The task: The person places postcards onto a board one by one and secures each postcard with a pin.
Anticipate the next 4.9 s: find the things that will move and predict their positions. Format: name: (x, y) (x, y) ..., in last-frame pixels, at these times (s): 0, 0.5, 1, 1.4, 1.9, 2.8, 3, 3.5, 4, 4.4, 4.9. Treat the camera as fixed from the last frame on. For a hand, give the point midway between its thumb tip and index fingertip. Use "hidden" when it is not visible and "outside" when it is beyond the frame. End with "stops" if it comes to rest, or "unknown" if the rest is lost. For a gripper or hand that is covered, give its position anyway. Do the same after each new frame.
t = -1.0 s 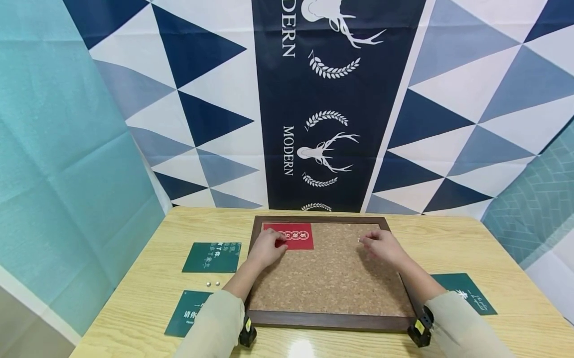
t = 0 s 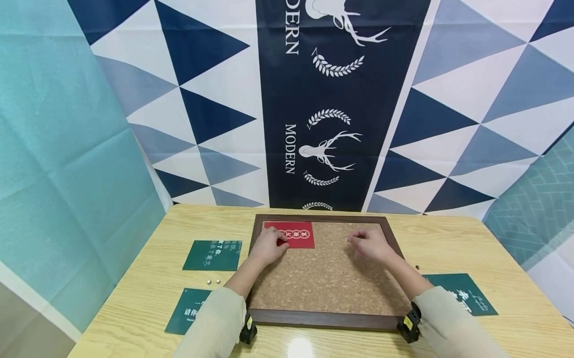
small metal thumbtack: (347, 240) (338, 239) (329, 240) (321, 242) (316, 243) (312, 245) stops
right hand: (358, 239) (349, 239) (340, 241) (333, 242) (328, 244) stops

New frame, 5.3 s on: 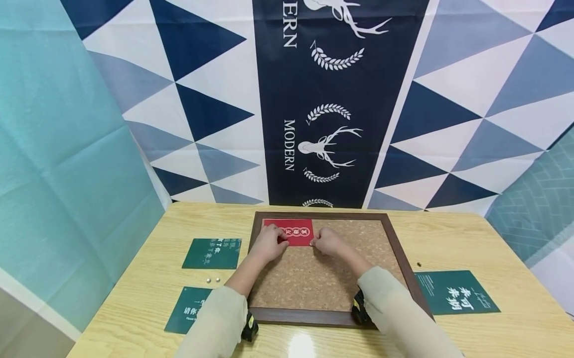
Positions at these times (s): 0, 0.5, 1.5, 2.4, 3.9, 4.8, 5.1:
left hand: (296, 242) (296, 242) (296, 242) (296, 242) (281, 233) (265, 243) (266, 246)
right hand: (324, 245) (324, 244) (325, 245) (324, 244) (346, 230) (404, 231) (431, 238)

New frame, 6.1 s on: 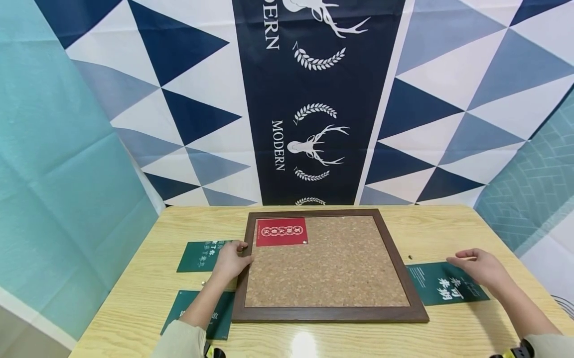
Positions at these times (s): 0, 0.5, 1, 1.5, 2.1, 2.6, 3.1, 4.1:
green postcard with large white calligraphy: (446, 282) (446, 282) (446, 282) (446, 282) (448, 277) (450, 273) (444, 261) (417, 243)
right hand: (464, 256) (468, 267) (465, 278) (468, 274) unknown

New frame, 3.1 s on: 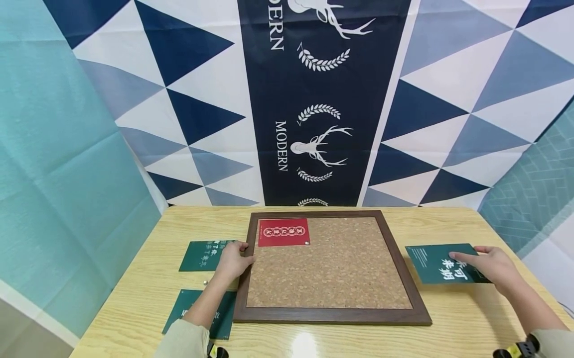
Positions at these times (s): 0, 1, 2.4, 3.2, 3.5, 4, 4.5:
green postcard with large white calligraphy: (448, 264) (422, 245) (384, 232) (369, 229) (364, 229) (358, 229) (353, 230)
right hand: (476, 249) (444, 230) (407, 217) (393, 216) (388, 216) (384, 216) (379, 216)

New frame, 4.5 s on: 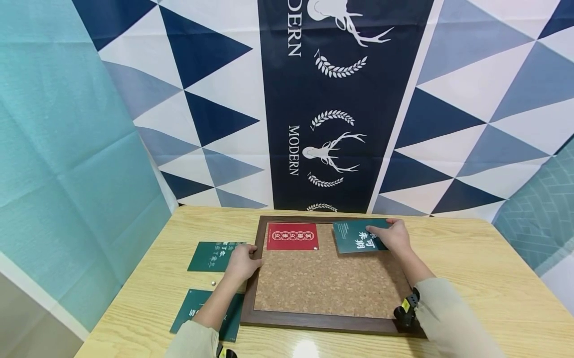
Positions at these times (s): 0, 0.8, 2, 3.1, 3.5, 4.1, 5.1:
right hand: (389, 224) (381, 226) (378, 230) (378, 236) (386, 228) (403, 231) (429, 248)

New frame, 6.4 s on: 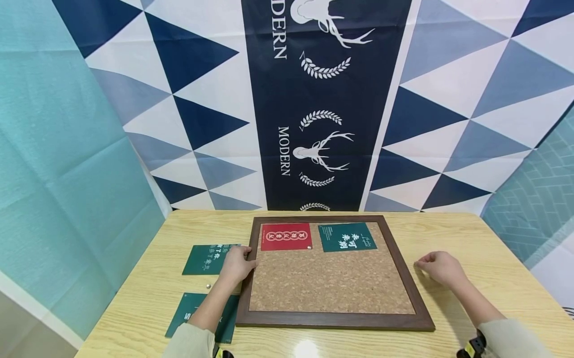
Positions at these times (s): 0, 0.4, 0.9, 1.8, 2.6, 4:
small metal thumbtack: (416, 265) (416, 265) (416, 264) (415, 256) (407, 250) (390, 241)
left hand: (264, 255) (264, 255) (264, 254) (266, 253) (277, 240) (318, 236)
right hand: (430, 266) (429, 266) (429, 265) (429, 254) (420, 249) (404, 242)

